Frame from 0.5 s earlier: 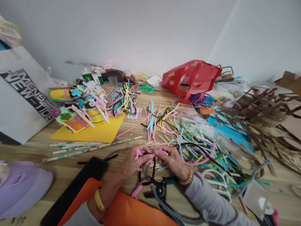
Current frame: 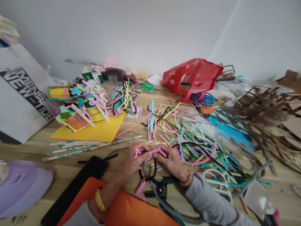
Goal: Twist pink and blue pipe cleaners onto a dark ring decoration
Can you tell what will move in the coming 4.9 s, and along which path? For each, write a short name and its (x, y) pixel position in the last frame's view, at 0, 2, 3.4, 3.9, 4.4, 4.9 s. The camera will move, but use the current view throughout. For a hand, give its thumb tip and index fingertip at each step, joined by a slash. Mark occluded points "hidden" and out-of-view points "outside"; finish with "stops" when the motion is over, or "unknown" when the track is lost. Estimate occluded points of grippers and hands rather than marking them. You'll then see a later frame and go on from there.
dark ring with pink pipe cleaner twists: (148, 168) (157, 178) (158, 176) (158, 172) (154, 162) (155, 161)
left hand: (152, 153)/(150, 156) (154, 154)/(152, 158) (157, 159)/(159, 157) (156, 159)/(156, 160) (154, 151)/(152, 151) (154, 151)/(151, 150)
right hand: (153, 155)/(155, 157) (158, 161)/(159, 162) (156, 159)/(157, 156) (157, 156)/(156, 153) (158, 156)/(158, 155) (159, 152)/(159, 151)

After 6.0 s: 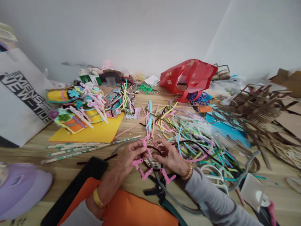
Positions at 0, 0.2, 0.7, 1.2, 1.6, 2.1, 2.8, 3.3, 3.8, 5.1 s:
dark ring with pink pipe cleaner twists: (152, 159) (153, 160) (154, 162) (153, 163) (153, 163) (153, 163) (158, 167) (156, 165) stops
right hand: (153, 156)/(152, 147) (153, 156)/(149, 151) (155, 154)/(149, 154) (154, 157)/(149, 157) (154, 156)/(149, 157) (155, 155)/(150, 154) (155, 149)/(156, 151) (155, 150)/(152, 148) (152, 153)/(150, 152) (154, 149)/(151, 151)

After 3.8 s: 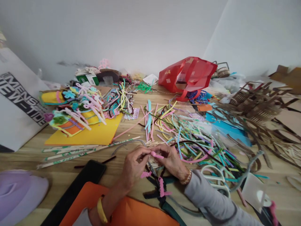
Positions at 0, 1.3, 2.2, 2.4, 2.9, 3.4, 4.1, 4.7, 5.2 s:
right hand: (151, 156)/(149, 154) (154, 152)/(151, 154) (155, 151)/(152, 151) (156, 149)/(152, 149) (156, 150)/(153, 150) (154, 153)/(152, 151) (154, 154)/(152, 151) (154, 156)/(154, 149) (153, 154)/(154, 153)

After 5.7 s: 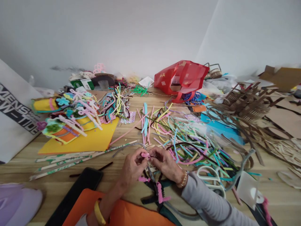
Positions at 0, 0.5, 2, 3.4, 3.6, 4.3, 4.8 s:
right hand: (149, 159)/(148, 159) (152, 158)/(151, 157) (150, 154)/(153, 164) (148, 157)/(147, 159) (148, 158)/(147, 160) (150, 157)/(150, 159) (151, 158)/(151, 163)

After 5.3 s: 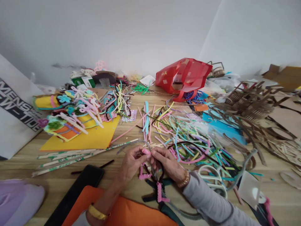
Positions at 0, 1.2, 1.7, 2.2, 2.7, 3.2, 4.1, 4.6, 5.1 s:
dark ring with pink pipe cleaner twists: (154, 169) (155, 170) (155, 169) (154, 170) (154, 170) (154, 170) (146, 155) (148, 154) (143, 154)
left hand: (151, 155)/(149, 157) (152, 156)/(152, 156) (150, 155)/(151, 156) (151, 156)/(149, 157) (152, 156)/(152, 157) (151, 156)/(152, 158) (140, 145)/(140, 147) (140, 151)/(141, 146) (133, 162)/(136, 146)
right hand: (152, 152)/(152, 161) (153, 152)/(153, 158) (153, 151)/(153, 158) (153, 153)/(154, 158) (153, 154)/(155, 159) (153, 155)/(155, 160) (153, 154)/(148, 159) (156, 146)/(150, 151) (152, 162)/(149, 159)

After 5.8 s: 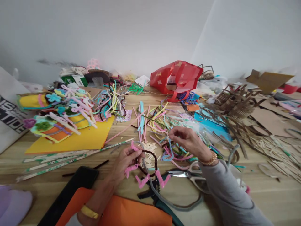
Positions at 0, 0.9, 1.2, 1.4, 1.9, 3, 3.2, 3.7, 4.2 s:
dark ring with pink pipe cleaner twists: (147, 163) (148, 164) (148, 164) (148, 166) (149, 169) (148, 173) (148, 173) (142, 175) (142, 175)
light blue pipe cleaner: (170, 148) (161, 144) (161, 148) (166, 146) (178, 136) (164, 149) (160, 146) (163, 148) (187, 119)
left hand: (143, 152)/(142, 152) (144, 151)/(142, 152) (144, 152)/(143, 153) (144, 152)/(144, 154) (146, 154)/(146, 157) (144, 152)/(145, 157) (143, 152)/(144, 149) (142, 151)/(142, 152) (138, 152)/(141, 152)
right hand: (169, 137)/(169, 138) (164, 152)/(160, 149) (167, 152)/(161, 148) (168, 152)/(165, 146) (180, 135)/(173, 132) (166, 148)/(165, 150) (160, 155)/(160, 158) (169, 150)/(168, 152) (181, 135)/(174, 132)

